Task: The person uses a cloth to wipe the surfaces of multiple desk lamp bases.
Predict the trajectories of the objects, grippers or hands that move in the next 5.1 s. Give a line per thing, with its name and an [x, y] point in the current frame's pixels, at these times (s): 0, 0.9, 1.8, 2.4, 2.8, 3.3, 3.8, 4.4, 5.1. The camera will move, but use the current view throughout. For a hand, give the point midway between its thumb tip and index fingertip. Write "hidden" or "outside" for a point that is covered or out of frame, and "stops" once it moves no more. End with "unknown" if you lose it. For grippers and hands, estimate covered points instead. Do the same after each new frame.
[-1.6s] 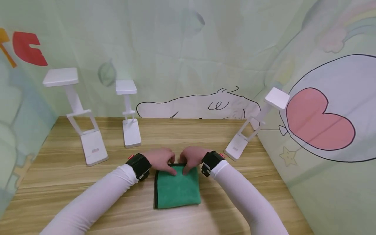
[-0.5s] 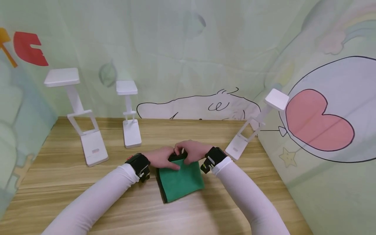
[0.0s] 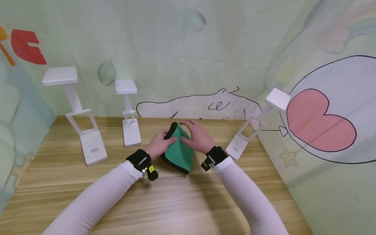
green cloth with black trim: [178, 149] [177, 132] [185, 126] [190, 122] [178, 129] [169, 145] [166, 136] [169, 145] [167, 137]
white folding desk lamp: [129, 114] [129, 114] [133, 114] [160, 117] [169, 118] stops
left hand: [179, 135] [162, 124] [137, 118] [162, 121] [170, 122] stops

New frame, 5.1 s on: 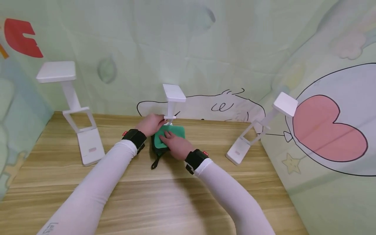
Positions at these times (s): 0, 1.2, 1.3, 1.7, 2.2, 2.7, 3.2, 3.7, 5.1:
green cloth with black trim: [168, 138] [172, 139] [173, 140] [168, 147] [166, 137] [171, 138] [174, 148] [162, 145] [165, 146]
right hand: [169, 141] [172, 141] [173, 144] [170, 151] [167, 142] [171, 141] [173, 152] [165, 149] [168, 150]

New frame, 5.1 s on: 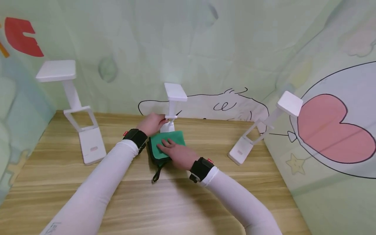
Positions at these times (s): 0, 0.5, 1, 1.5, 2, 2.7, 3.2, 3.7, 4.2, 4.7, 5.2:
green cloth with black trim: [166, 146] [165, 136] [168, 135] [175, 142] [166, 146] [166, 135] [174, 140] [164, 144] [167, 136] [174, 149] [171, 146]
right hand: [169, 150] [166, 139] [169, 139] [175, 145] [168, 150] [169, 139] [176, 144] [166, 147] [170, 139] [175, 152] [177, 147]

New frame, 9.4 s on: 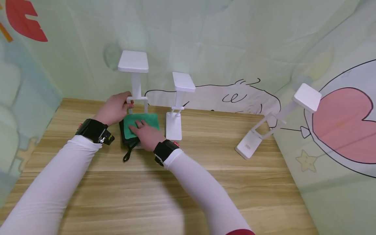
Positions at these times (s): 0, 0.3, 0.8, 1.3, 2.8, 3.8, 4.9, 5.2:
green cloth with black trim: [140, 128] [143, 129] [145, 144] [135, 133] [135, 138] [144, 133] [134, 138] [136, 129]
right hand: [139, 133] [142, 132] [142, 147] [135, 140] [135, 143] [142, 137] [134, 142] [136, 134]

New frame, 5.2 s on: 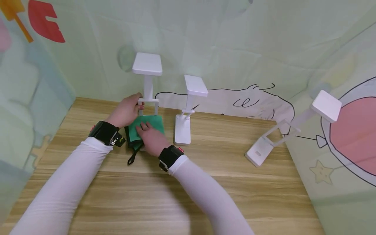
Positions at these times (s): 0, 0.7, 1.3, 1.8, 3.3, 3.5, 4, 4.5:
green cloth with black trim: [145, 130] [155, 143] [145, 145] [145, 129] [147, 148] [144, 143] [146, 129] [152, 137]
right hand: [145, 135] [154, 146] [143, 150] [143, 137] [146, 152] [144, 148] [148, 132] [152, 140]

